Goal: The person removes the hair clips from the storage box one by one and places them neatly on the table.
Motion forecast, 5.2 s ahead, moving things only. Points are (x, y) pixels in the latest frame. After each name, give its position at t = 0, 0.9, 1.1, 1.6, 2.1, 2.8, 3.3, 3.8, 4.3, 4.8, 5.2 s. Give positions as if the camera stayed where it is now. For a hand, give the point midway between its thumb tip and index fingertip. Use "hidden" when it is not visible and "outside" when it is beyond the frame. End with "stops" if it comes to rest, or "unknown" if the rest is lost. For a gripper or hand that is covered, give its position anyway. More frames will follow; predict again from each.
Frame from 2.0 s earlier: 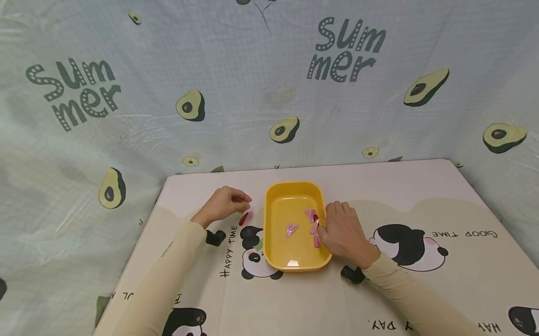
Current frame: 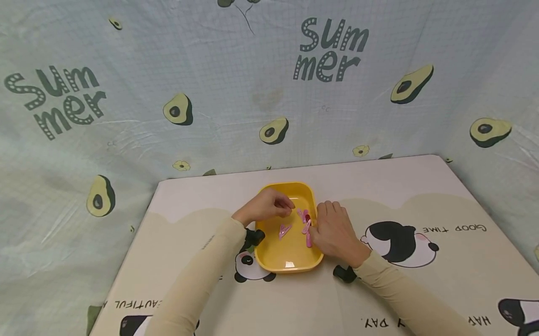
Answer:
pink hair clip: (286, 231) (286, 231) (286, 231) (286, 231) (286, 235) hidden hidden (289, 229) (288, 226) (286, 223) (284, 214)
left hand: (288, 212) (287, 225) (287, 228) (287, 230) (286, 233) (286, 235) (286, 233) (286, 231) (286, 228) (284, 223) (282, 213)

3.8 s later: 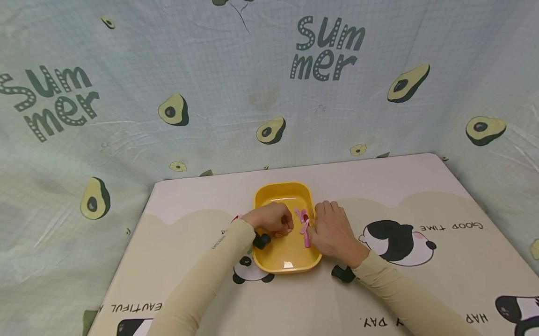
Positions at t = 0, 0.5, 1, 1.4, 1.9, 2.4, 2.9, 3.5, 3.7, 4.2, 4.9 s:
pink hair clip: (287, 230) (285, 227) (283, 223) (280, 215) (267, 207) (246, 207) (231, 208) (223, 213) (224, 216) (226, 220) (226, 221)
left hand: (284, 232) (284, 228) (281, 223) (280, 214) (267, 207) (249, 203) (234, 203) (225, 210) (225, 212) (226, 215) (229, 216)

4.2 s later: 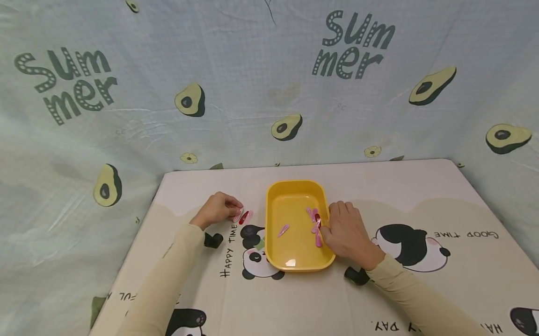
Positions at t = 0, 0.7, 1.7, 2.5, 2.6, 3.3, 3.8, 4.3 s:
left hand: (237, 211) (240, 212) (235, 207) (253, 201) (257, 201) (280, 203) (292, 207) (288, 218)

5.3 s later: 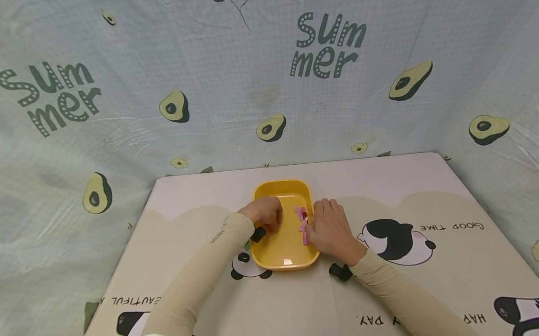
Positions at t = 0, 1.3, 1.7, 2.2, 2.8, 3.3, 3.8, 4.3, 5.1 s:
pink hair clip: hidden hidden (277, 225) (278, 220) (272, 214) (263, 211) (250, 206) (235, 205) (222, 207)
left hand: (274, 228) (278, 226) (279, 224) (277, 219) (272, 213) (263, 209) (251, 204) (236, 203) (222, 205)

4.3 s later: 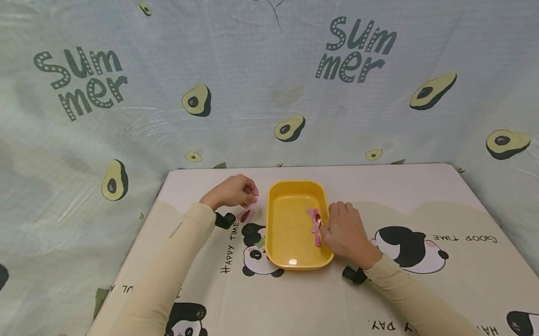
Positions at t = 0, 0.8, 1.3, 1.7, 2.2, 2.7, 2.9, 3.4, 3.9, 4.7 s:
pink hair clip: (252, 203) (238, 204) (237, 206) (236, 211) stops
left hand: (253, 200) (238, 202) (236, 204) (235, 206) (237, 209) (237, 209) (235, 208) (233, 206) (236, 199) (251, 195)

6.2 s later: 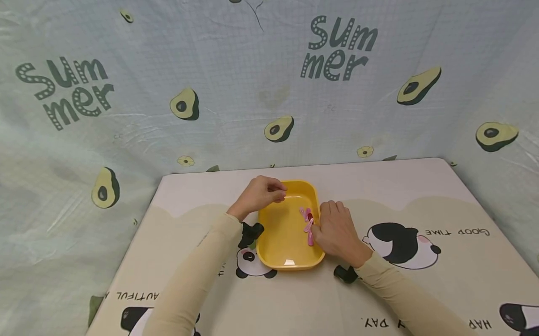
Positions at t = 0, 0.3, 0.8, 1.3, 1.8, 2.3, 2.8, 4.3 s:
left hand: (282, 194) (286, 194) (289, 196) (294, 199) (296, 203) (296, 203) (299, 206) (302, 206)

